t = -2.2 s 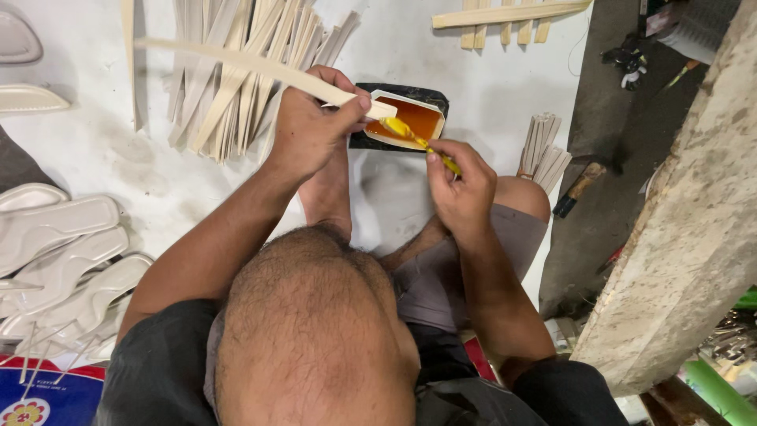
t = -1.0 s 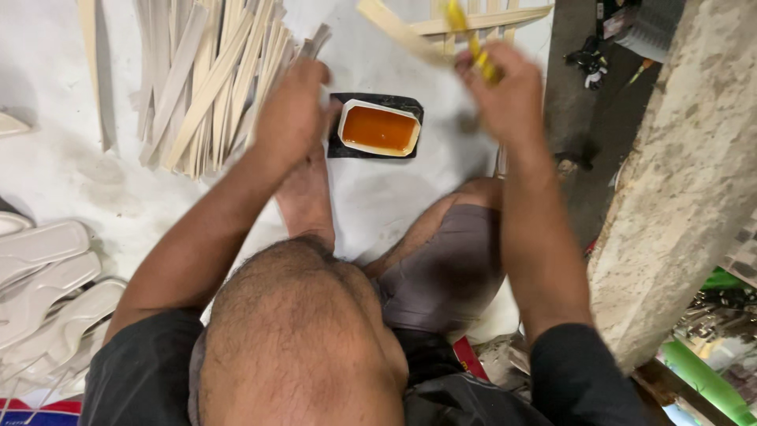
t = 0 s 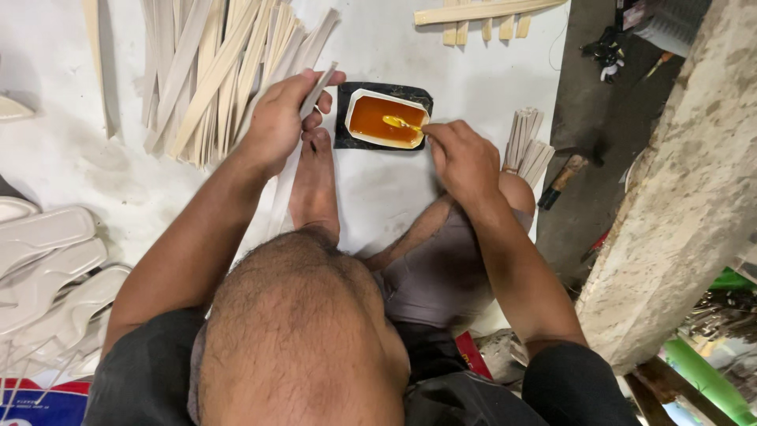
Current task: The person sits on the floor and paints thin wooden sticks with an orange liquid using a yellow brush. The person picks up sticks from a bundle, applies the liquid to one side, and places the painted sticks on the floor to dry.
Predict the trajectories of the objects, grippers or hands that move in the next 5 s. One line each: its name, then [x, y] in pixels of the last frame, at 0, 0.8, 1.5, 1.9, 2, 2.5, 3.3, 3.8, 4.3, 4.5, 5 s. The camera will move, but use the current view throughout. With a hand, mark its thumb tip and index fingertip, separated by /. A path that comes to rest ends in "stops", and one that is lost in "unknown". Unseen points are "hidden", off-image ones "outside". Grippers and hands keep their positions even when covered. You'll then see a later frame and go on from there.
yellow toothbrush: [414, 127] [408, 123] [389, 164] [414, 121] [420, 116] [418, 118] [406, 115] outside outside [474, 7] [423, 137]
thin cream stick: [292, 154] [346, 133] [332, 98] [296, 73] [274, 63] [253, 70] [347, 86] outside outside hidden hidden
thin cream stick: hidden hidden hidden hidden hidden hidden hidden hidden [315, 60] [295, 54] [300, 131]
left hand: [305, 75]/[338, 86] [371, 124]/[371, 112] [313, 52]/[313, 37] [375, 116]/[375, 108] [360, 98]/[353, 88] [352, 88]/[338, 81] [395, 158]/[386, 83] [311, 75]/[308, 45] [307, 69]/[306, 57] [300, 55]/[288, 40] [330, 90]/[337, 89]
right hand: [432, 137]/[427, 126] [416, 137]/[419, 124] [382, 176]/[387, 160] [405, 144]/[407, 132] [426, 131]/[429, 118] [430, 131]/[430, 121] [392, 136]/[394, 118] outside outside [483, 46]/[493, 25] [439, 146]/[434, 138]

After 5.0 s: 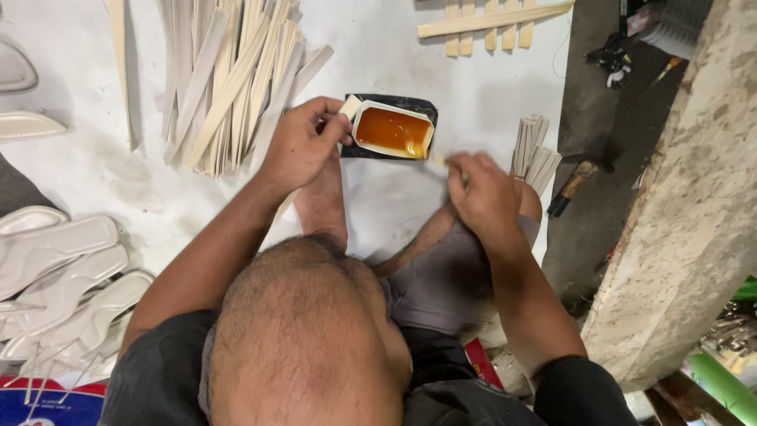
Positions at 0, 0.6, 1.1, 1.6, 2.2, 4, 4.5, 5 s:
yellow toothbrush: [435, 159] [418, 148] [403, 166] [428, 128] [410, 146] hidden [428, 129] [419, 128]
thin cream stick: [317, 154] [334, 171] [339, 135] [289, 83] [270, 98] hidden hidden hidden
thin cream stick: hidden hidden hidden hidden hidden hidden [283, 28] [344, 147]
left hand: [347, 115]/[353, 113] [367, 131]/[371, 126] [340, 87]/[342, 77] [382, 139]/[376, 127] [367, 106]/[360, 107] [318, 101]/[317, 89] [289, 43]/[281, 18] [369, 121]/[346, 90]
right hand: [452, 167]/[447, 159] [431, 155]/[428, 143] [388, 180]/[394, 162] [420, 149]/[428, 134] [423, 157]/[424, 148] unknown

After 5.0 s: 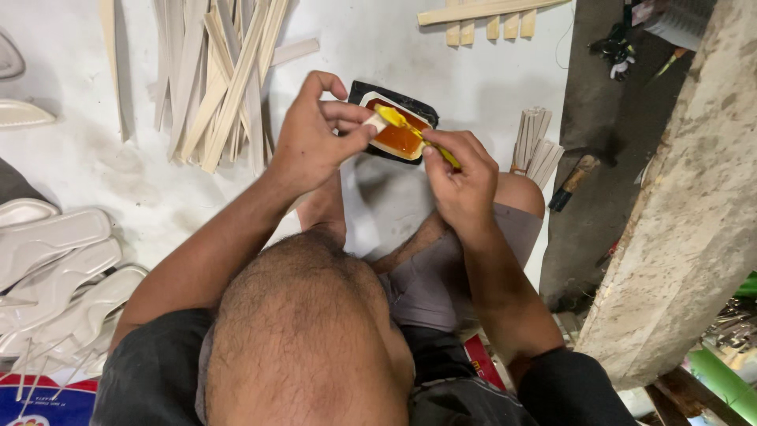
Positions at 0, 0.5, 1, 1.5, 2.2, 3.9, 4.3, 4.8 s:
yellow toothbrush: [419, 135] [414, 135] [437, 156] [429, 138] [419, 127] [493, 23] [428, 133] [421, 144]
thin cream stick: [343, 154] [320, 183] [345, 85] [273, 60] [273, 69] hidden hidden hidden
thin cream stick: hidden hidden hidden hidden hidden [261, 55] [330, 85] [362, 139]
left hand: [368, 127]/[345, 96] [362, 125]/[339, 101] [328, 57]/[318, 44] [364, 102]/[355, 89] [361, 102]/[352, 92] [275, 57]/[266, 51] [334, 84]/[335, 77] [377, 136]/[375, 130]
right hand: [429, 149]/[430, 133] [428, 147]/[428, 133] [399, 165]/[403, 158] [432, 144]/[437, 134] [429, 139]/[433, 130] [462, 41]/[460, 26] [443, 145]/[438, 133] [429, 152]/[429, 139]

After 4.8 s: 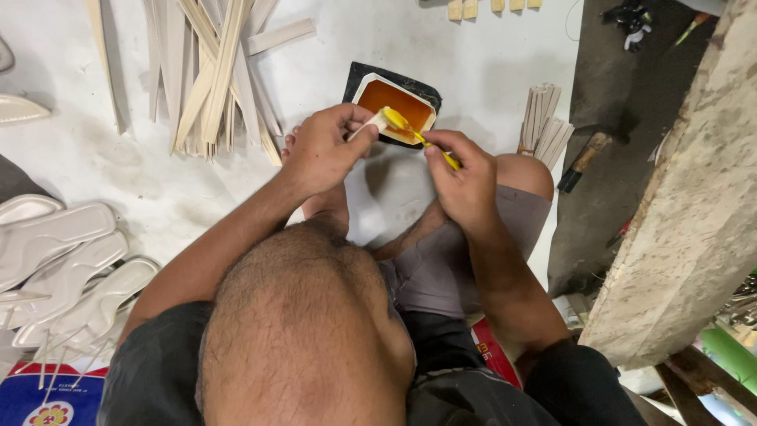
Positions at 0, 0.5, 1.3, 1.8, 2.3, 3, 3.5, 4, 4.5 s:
yellow toothbrush: [421, 138] [414, 132] [419, 142] [417, 128] [400, 132] [473, 20] outside [419, 107] [404, 108]
thin cream stick: [360, 135] [341, 148] [305, 98] [247, 73] [248, 82] [436, 34] [446, 3] stops
thin cream stick: hidden hidden hidden hidden hidden hidden [252, 30] [312, 141] [322, 155]
left hand: [374, 131]/[373, 124] [366, 125]/[369, 119] [296, 61]/[296, 50] [351, 95]/[343, 88] [349, 94]/[343, 89] [316, 74]/[321, 33] [263, 23]/[258, 12] [348, 94]/[355, 70] [363, 111]/[367, 105]
right hand: [430, 147]/[429, 132] [426, 142]/[425, 128] [394, 156]/[396, 147] [425, 136]/[425, 122] [416, 143]/[416, 134] [446, 37]/[453, 30] outside [424, 118]/[429, 101] [419, 118]/[420, 106]

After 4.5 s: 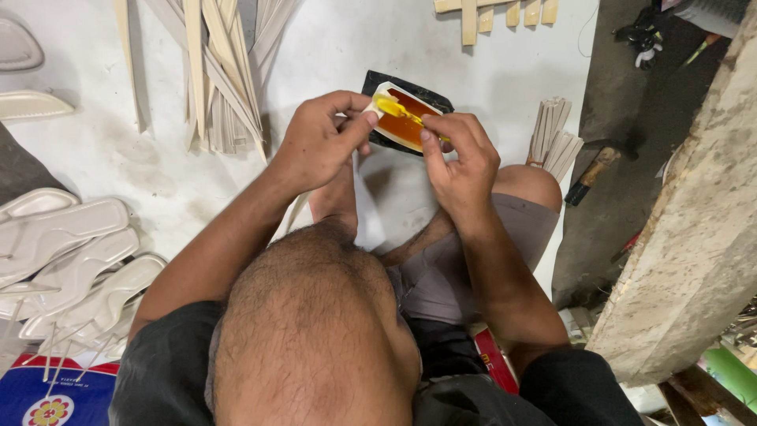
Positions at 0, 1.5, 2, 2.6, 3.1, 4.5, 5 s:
yellow toothbrush: [413, 117] [439, 117] [436, 143] [411, 148] [450, 140] [443, 79] [404, 106]
thin cream stick: [331, 160] [306, 84] [288, 75] [277, 73] [339, 95] [451, 5] [451, 5]
thin cream stick: hidden hidden hidden hidden hidden [274, 33] [314, 169]
left hand: [373, 119]/[377, 114] [350, 94]/[337, 85] [342, 96]/[332, 90] [365, 111]/[328, 90] [396, 156]/[363, 68] [284, 29]/[289, 15] [362, 111]/[369, 105]
right hand: [427, 128]/[429, 116] [436, 137]/[436, 126] [445, 159]/[443, 149] [420, 159]/[419, 148] [423, 153]/[431, 136] [447, 96]/[453, 81] [417, 121]/[421, 110]

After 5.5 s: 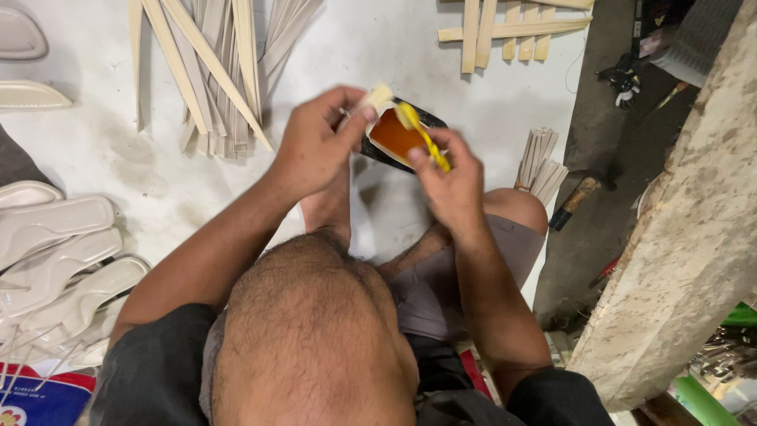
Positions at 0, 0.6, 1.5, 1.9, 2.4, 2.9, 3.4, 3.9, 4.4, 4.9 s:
yellow toothbrush: [425, 137] [430, 139] [423, 141] [435, 137] [536, 42] [422, 157] [433, 167] [433, 162] [425, 191] [439, 160]
thin cream stick: [352, 121] [299, 94] [312, 97] [390, 100] [510, 58] [497, 54] stops
thin cream stick: hidden hidden hidden hidden [312, 35] [250, 87] [360, 153] [339, 181] [313, 124] [335, 109]
left hand: [366, 117]/[370, 110] [383, 133]/[377, 124] [380, 131]/[367, 107] [405, 181]/[399, 101] [313, 50]/[305, 25] outside/[230, 29] [381, 139]/[384, 132] [382, 147]/[387, 141] [312, 54]/[318, 44] [363, 119]/[364, 117]
right hand: [414, 150]/[422, 134] [427, 151]/[435, 134] [427, 154]/[431, 143] [412, 155]/[412, 147] [518, 45]/[529, 40] [432, 165]/[432, 154] [438, 174]/[440, 165] [438, 170]/[440, 161] [435, 196]/[435, 187] [406, 180]/[406, 173]

